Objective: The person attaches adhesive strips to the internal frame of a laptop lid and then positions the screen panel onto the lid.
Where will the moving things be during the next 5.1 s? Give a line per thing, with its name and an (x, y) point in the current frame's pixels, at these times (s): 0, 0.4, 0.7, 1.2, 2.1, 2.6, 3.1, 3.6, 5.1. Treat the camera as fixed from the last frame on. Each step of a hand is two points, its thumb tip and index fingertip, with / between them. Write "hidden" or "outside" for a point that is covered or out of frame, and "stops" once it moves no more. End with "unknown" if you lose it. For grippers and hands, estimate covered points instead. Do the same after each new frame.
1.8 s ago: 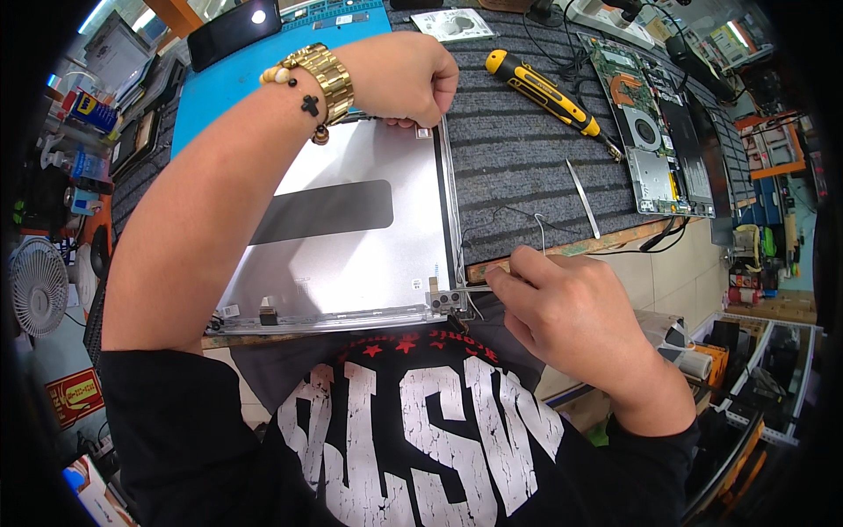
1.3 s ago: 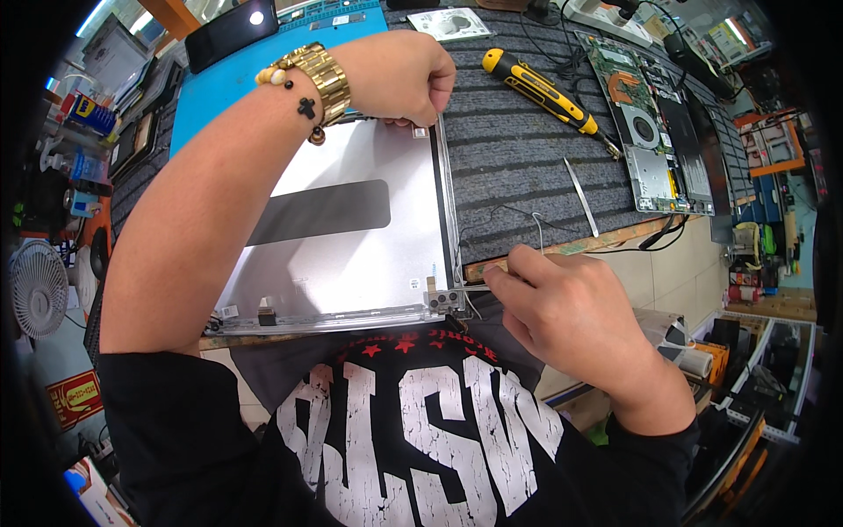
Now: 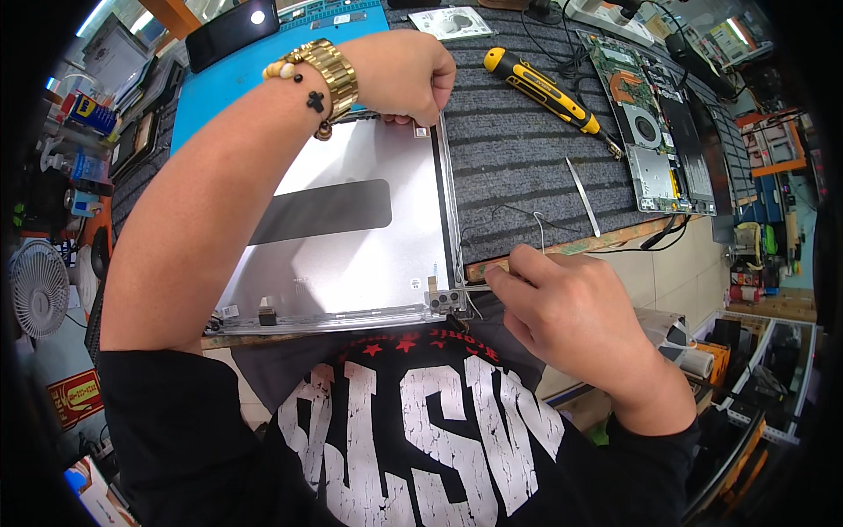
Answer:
left hand: (428, 117)/(427, 109) (434, 120)/(424, 101) (434, 125)/(419, 101) (430, 110)/(421, 107) (434, 119)/(419, 109) (434, 127)/(427, 102) (412, 174)/(433, 156) (398, 248)/(445, 227) (402, 297)/(435, 283)

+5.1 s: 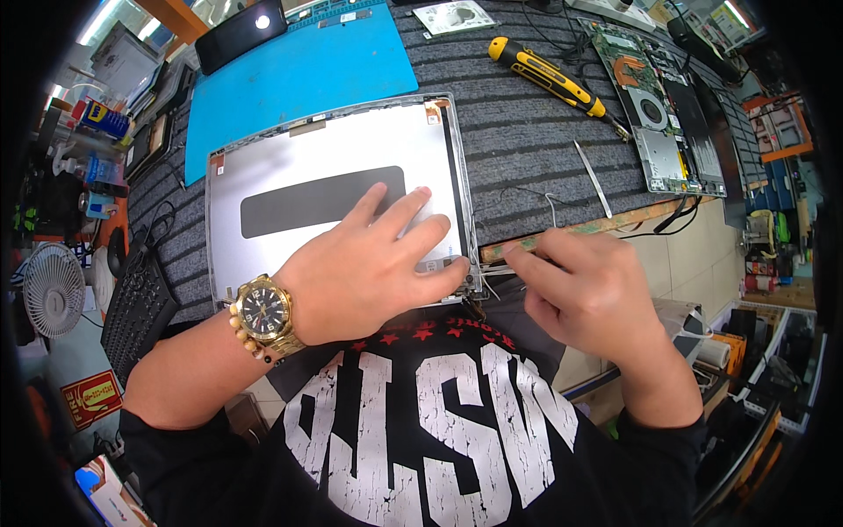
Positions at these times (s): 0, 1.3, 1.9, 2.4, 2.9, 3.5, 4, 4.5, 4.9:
metal tweezers: (501, 270) (538, 243) (583, 228) (594, 239) (597, 184) (586, 147) (593, 153) (598, 188) (598, 188)
left hand: (419, 281)/(451, 266) (417, 247)/(460, 225) (418, 232)/(455, 202) (429, 203)/(455, 187) (434, 188)/(452, 164) unknown
right hand: (540, 293)/(522, 259) (567, 259)/(554, 233) (605, 245)/(595, 216) (613, 254)/(605, 227) (614, 187)/(610, 163) (608, 152)/(606, 129) (619, 159)/(621, 129) (625, 140)/(624, 101) (504, 213)/(428, 85)

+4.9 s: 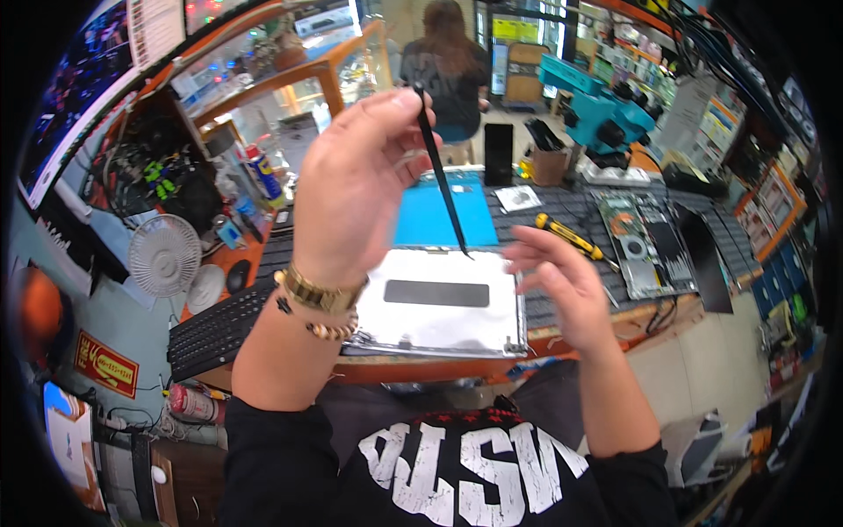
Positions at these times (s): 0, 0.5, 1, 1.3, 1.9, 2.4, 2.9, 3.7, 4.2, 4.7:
black adhesive strip: (443, 178) (457, 290) (467, 358) (502, 385) (524, 369) (556, 374) (556, 379) (550, 378) (551, 409) (545, 420)
left hand: (386, 100)/(414, 103) (411, 243)/(436, 235) (389, 383)/(397, 361) (438, 411)/(450, 401) (541, 379)/(548, 370) (540, 383)/(541, 374) (538, 387)/(538, 378) (532, 383)/(530, 376) (534, 411)/(530, 401) (531, 420)/(526, 413)
right hand: (540, 270)/(521, 238) (503, 357)/(481, 348) (555, 349)/(545, 340) (576, 356)/(562, 342) (572, 374)/(551, 350) (574, 380)/(560, 353) (565, 379)/(564, 375) (549, 383)/(556, 376) (547, 417)/(550, 412) (542, 428)/(544, 427)

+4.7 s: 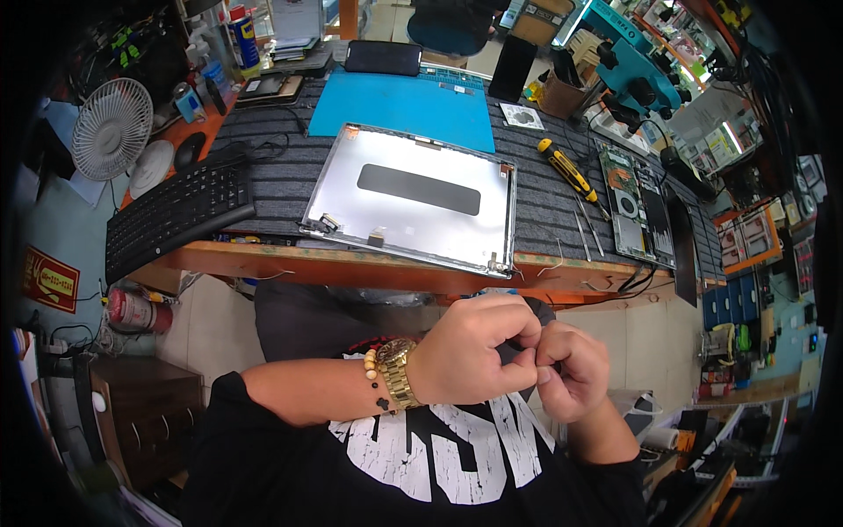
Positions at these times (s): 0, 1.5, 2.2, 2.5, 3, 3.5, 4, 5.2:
black adhesive strip: (533, 356) hidden (384, 280) (382, 276) (377, 270) (373, 265) (378, 274) (304, 262)
left hand: (525, 354)/(525, 345) (411, 312)/(412, 307) (370, 266)/(378, 259) (375, 248)/(384, 239) (380, 245)/(393, 236) (348, 252)/(363, 239) (333, 241)/(353, 238) (279, 247)/(291, 242)
right hand: (537, 365)/(542, 365) (620, 335)/(616, 347) (595, 337)/(597, 348) (599, 355)/(605, 355) (589, 351)/(592, 354) (585, 338)/(585, 344) (548, 370)/(549, 372) (595, 222)/(598, 218)

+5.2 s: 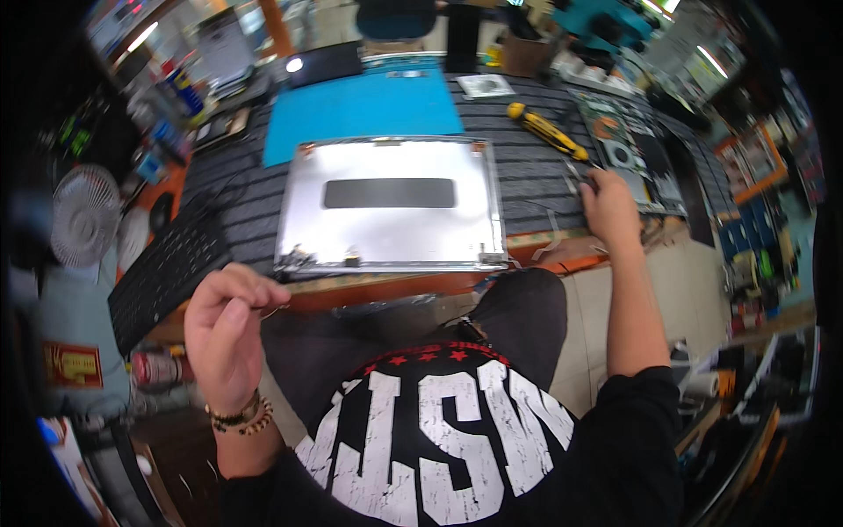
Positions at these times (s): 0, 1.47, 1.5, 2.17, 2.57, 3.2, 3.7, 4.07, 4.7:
black adhesive strip: (270, 312) (268, 223) (270, 220) (281, 214) (296, 215) (313, 219) stops
metal tweezers: (574, 187) (338, 245) (338, 245) (336, 246) (334, 244) (345, 257) (337, 261) stops
left hand: (241, 304)/(254, 295) (257, 193)/(274, 192) (260, 190)/(276, 189) (271, 179)/(287, 175) (270, 171)/(286, 168) (310, 168)/(311, 166) (310, 173)/(310, 172) stops
right hand: (593, 186)/(596, 181) (361, 242)/(351, 238) (359, 242)/(350, 237) (351, 244)/(346, 240) (350, 244)/(346, 240) (357, 255)/(352, 250) (352, 258)/(349, 253) stops

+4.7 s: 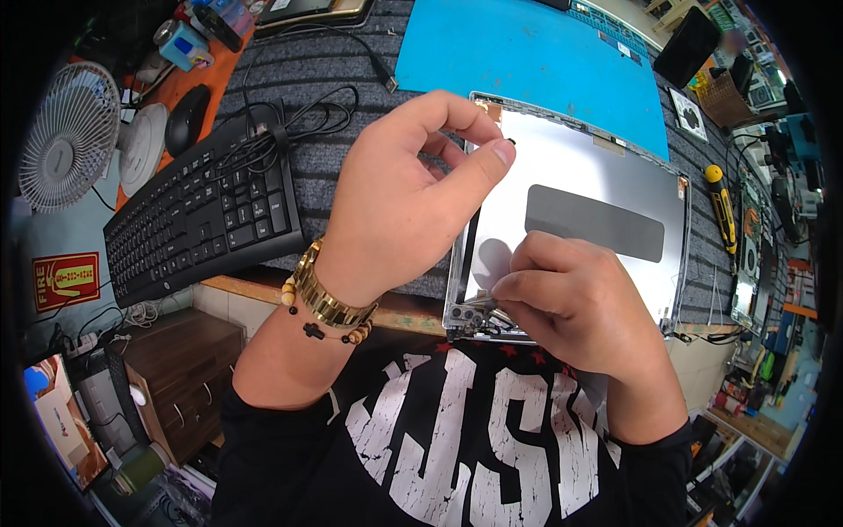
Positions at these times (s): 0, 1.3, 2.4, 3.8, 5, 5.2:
right hand: (514, 305)/(521, 301) (520, 296)/(524, 299) (518, 290)/(523, 293) (512, 306)/(493, 308) (532, 316)/(486, 314) (538, 318)/(484, 316)

